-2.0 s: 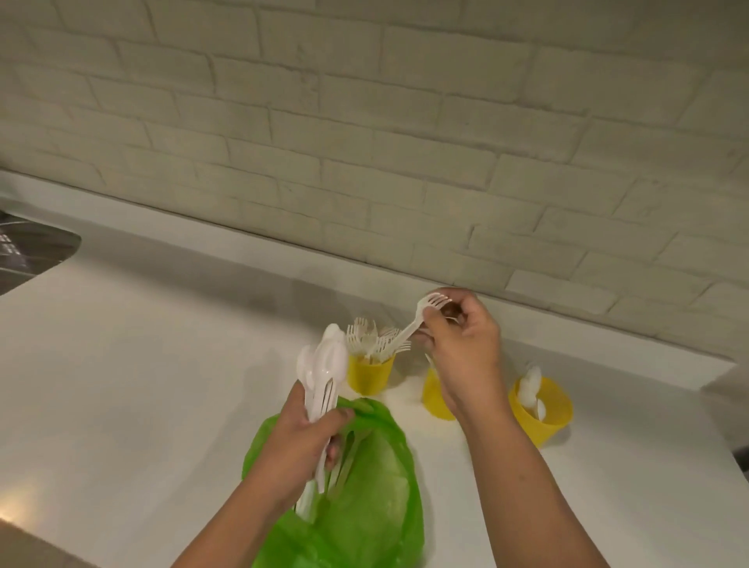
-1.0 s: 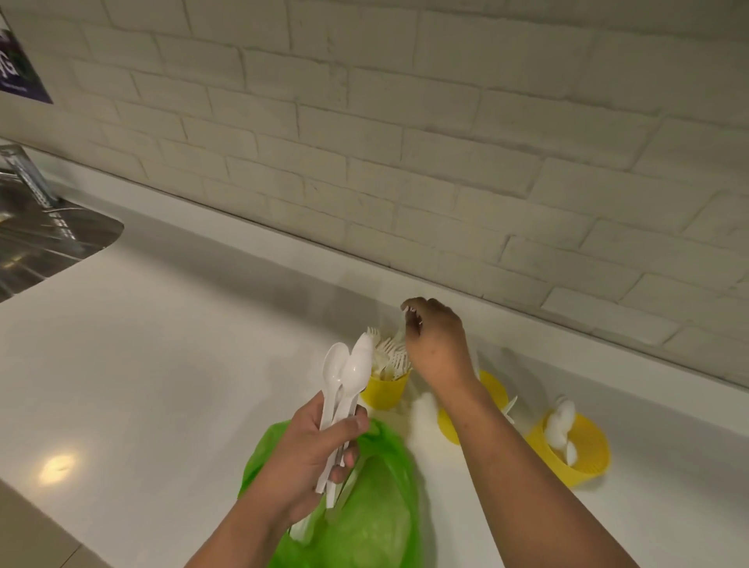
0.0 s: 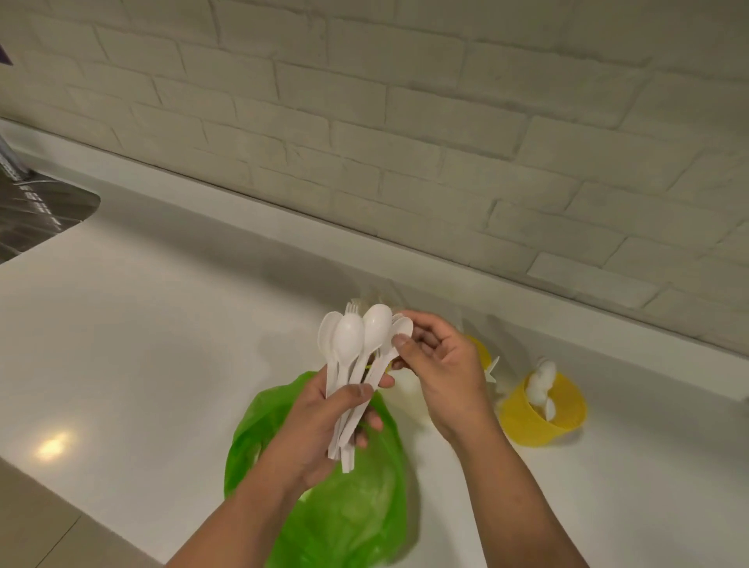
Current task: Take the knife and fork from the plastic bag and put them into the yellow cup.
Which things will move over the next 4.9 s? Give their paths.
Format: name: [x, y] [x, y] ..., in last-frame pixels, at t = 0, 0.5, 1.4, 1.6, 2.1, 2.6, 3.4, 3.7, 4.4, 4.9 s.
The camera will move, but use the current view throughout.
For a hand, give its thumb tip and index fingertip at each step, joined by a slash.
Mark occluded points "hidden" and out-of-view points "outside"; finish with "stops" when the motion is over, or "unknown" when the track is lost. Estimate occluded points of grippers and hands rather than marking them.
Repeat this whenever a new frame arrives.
bunch of white plastic spoons: [351, 377] [369, 391] [379, 395] [373, 390] [404, 384] [484, 380] [566, 366] [582, 372] [616, 359] [611, 366]
small bunch of white plastic spoons: hidden hidden [453, 402] [455, 408] [517, 413] [690, 401] [594, 388] [629, 429] stops
left hand: [377, 394]/[382, 369] [400, 407]/[398, 394] [420, 418]/[409, 380] [409, 408]/[405, 383] [434, 386]/[438, 385] [523, 379]/[509, 380] [584, 354]/[583, 371] [603, 362]/[594, 375] [608, 333]/[590, 346] [626, 354]/[615, 364]
right hand: [398, 340]/[397, 318] [404, 359]/[399, 366] [406, 391]/[406, 372] [425, 377]/[422, 366] [488, 376]/[497, 376] [644, 351]/[646, 369] [554, 376]/[573, 366] [631, 358]/[599, 357] [623, 331]/[607, 331] [636, 336]/[626, 331]

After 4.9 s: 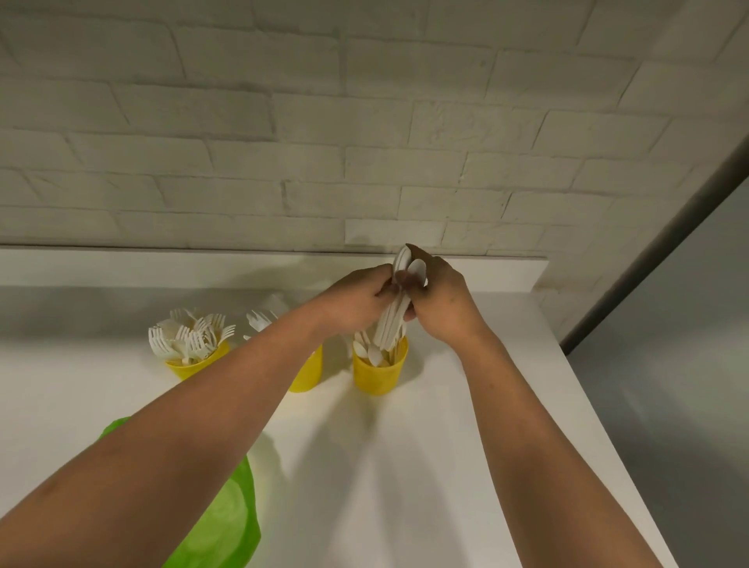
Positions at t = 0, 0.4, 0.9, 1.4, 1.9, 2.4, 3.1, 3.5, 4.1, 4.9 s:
green plastic bag: [187, 509] [187, 509] [187, 509] [187, 509] [187, 509] [187, 509] [164, 518] [154, 524] [168, 501] [168, 510]
bunch of white plastic spoons: [397, 300] [388, 313] [386, 337] [374, 341] stops
left hand: [399, 286]/[399, 296] [387, 316]/[385, 279] [383, 340]/[382, 317] [380, 319]/[382, 291] [351, 266]/[356, 242] [124, 473]/[129, 443] [98, 519]/[87, 462] [121, 525]/[74, 519] [111, 510]/[83, 458] [139, 518]/[103, 528]
right hand: [405, 268]/[400, 266] [392, 299]/[391, 260] [391, 328]/[393, 309] [395, 320]/[397, 298] [400, 314]/[402, 294] [260, 419]/[239, 392] [203, 495]/[200, 470] [158, 484]/[191, 504] [158, 494]/[192, 465] [145, 489]/[182, 468]

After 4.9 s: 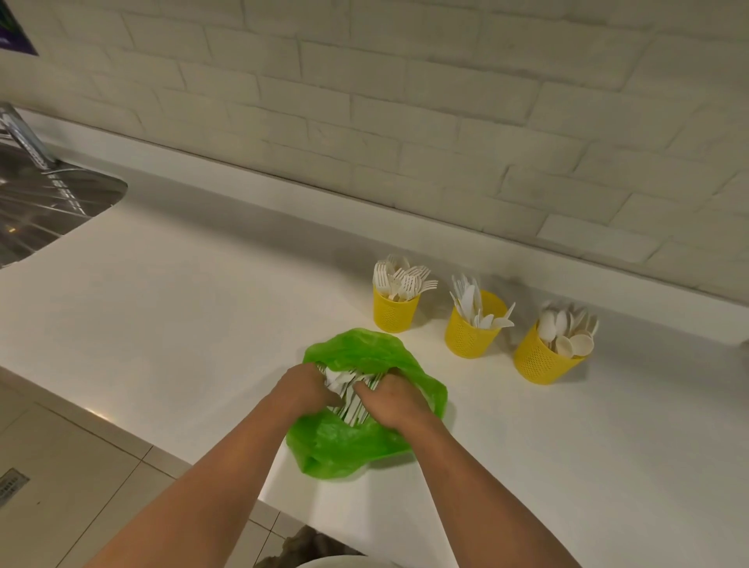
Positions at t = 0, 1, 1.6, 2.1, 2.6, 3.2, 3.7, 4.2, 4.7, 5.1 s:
green plastic bag: [360, 405] [360, 401] [359, 396] [362, 394] [355, 399] [366, 376] [361, 399] stops
bunch of white plastic forks: [348, 394] [340, 383] [339, 367] [349, 365] [340, 378] [326, 323] [319, 244] [382, 300] [422, 300] [423, 300]
white plastic knife: hidden hidden hidden hidden hidden [347, 314] [358, 269] [407, 322] [462, 313] [552, 251]
left hand: [341, 402]/[323, 397] [327, 390]/[315, 388] [328, 393]/[325, 389] [339, 386]/[335, 378] [334, 403]/[323, 389] [342, 337]/[340, 321] [356, 263]/[364, 263] [407, 311]/[409, 309] [443, 307]/[446, 308] [446, 306]/[446, 319]
right hand: [352, 382]/[366, 379] [377, 362]/[384, 387] [383, 339]/[369, 347] [367, 379]/[356, 357] [359, 402]/[350, 377] [367, 391]/[363, 366] [377, 372]/[369, 361] [414, 295]/[413, 299] [469, 291]/[466, 295] [561, 238]/[556, 232]

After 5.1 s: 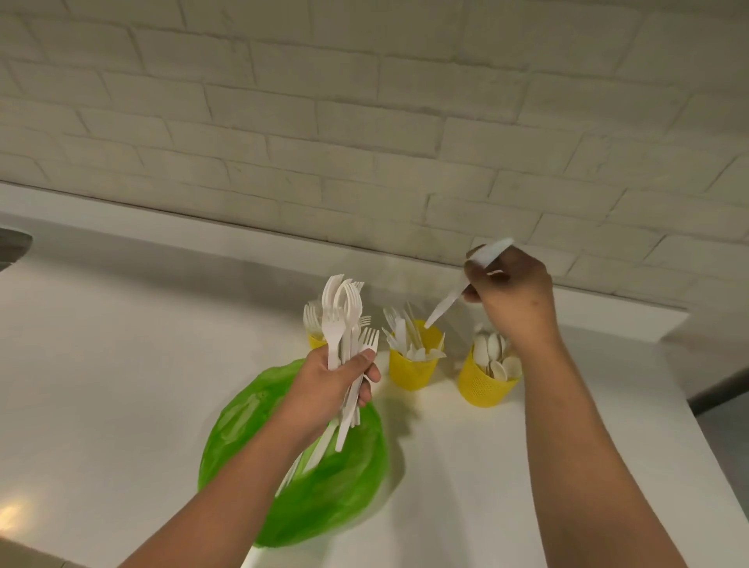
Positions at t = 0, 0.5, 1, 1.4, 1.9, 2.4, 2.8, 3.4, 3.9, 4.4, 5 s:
bunch of white plastic forks: [346, 345] [363, 346] [349, 338] [343, 337] [383, 340] [382, 339] [363, 335] [400, 323] [401, 323] [359, 303] [353, 292]
white plastic knife: [467, 282] [423, 320] [413, 313] [406, 308] stops
left hand: [370, 349]/[372, 363] [388, 349]/[391, 358] [382, 344]/[385, 355] [379, 341]/[388, 351] [385, 361]/[381, 343] [383, 359]/[381, 335] [388, 359]/[400, 341] [389, 382]/[391, 366] [361, 328]/[384, 341] [331, 306]/[343, 326] [332, 356]/[307, 277]
right hand: [474, 268]/[469, 263] [422, 316]/[420, 305] [415, 303]/[421, 287] [382, 315]/[374, 319] [403, 296]/[389, 285] [412, 297]/[391, 287] [321, 357]/[351, 321] [378, 318]/[376, 316] [374, 307]/[390, 307] [329, 297]/[337, 290] [337, 285]/[344, 292]

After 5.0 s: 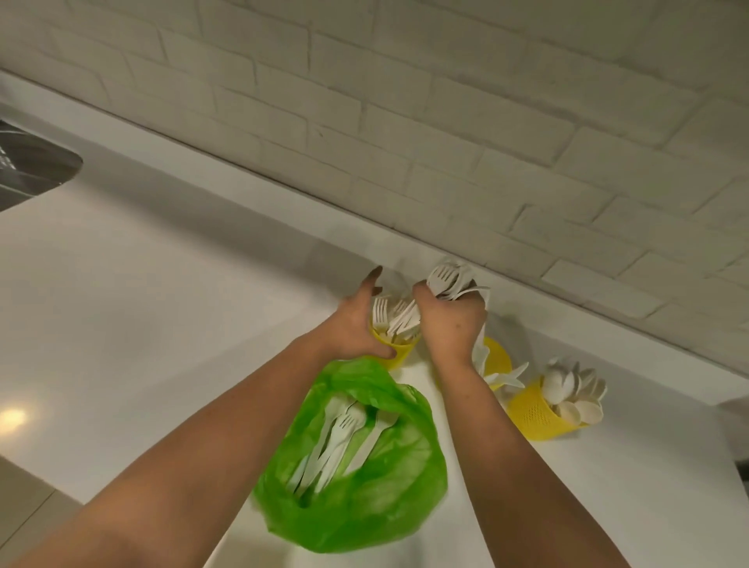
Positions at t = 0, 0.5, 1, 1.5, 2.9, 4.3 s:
green plastic bag: [351, 459] [351, 459] [351, 459] [351, 459] [358, 463] [352, 438]
bunch of white plastic forks: [435, 299] [432, 305] [402, 309] [410, 305] [396, 319] [396, 319]
bunch of mixed white plastic cutlery: [335, 443] [335, 443] [335, 443] [335, 443] [335, 443] [361, 440]
left hand: [396, 359]/[379, 269] [396, 353]/[391, 306] [390, 350]/[380, 313] [437, 312]/[445, 268] [351, 382]/[366, 399] [340, 461]/[333, 456]
right hand: [421, 288]/[430, 298] [417, 297]/[430, 299] [376, 316]/[399, 296] [387, 313]/[411, 291] [390, 365]/[373, 371] [415, 426]/[420, 381]

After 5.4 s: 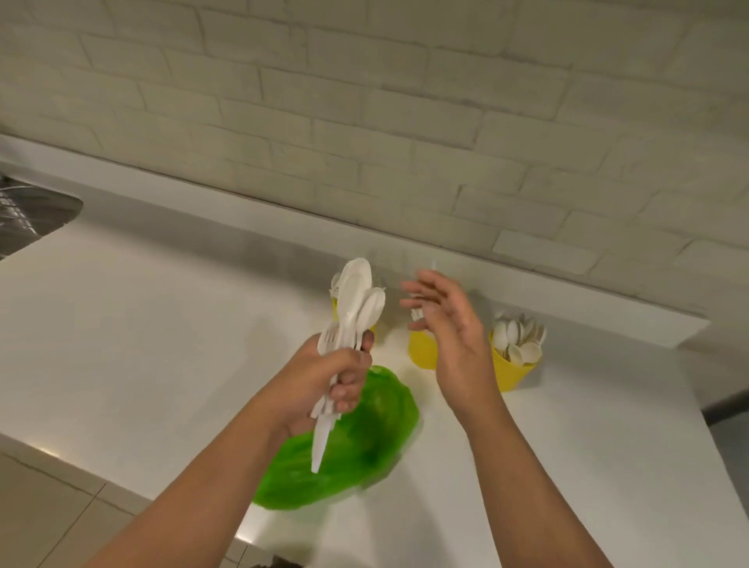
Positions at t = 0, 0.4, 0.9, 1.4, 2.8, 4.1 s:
bunch of mixed white plastic cutlery: [344, 345] [418, 354] [459, 347] [453, 347] [426, 374] [418, 377]
small bunch of white plastic spoons: hidden hidden hidden hidden [490, 353] [541, 325]
left hand: [371, 368]/[371, 352] [441, 374]/[437, 364] [476, 374]/[469, 347] [472, 371]/[457, 341] [445, 346]/[455, 350] [457, 361]/[457, 348]
right hand: [424, 304]/[414, 276] [436, 312]/[430, 270] [462, 345]/[449, 334] [465, 330]/[460, 334] [495, 308]/[474, 315] [531, 296]/[518, 319]

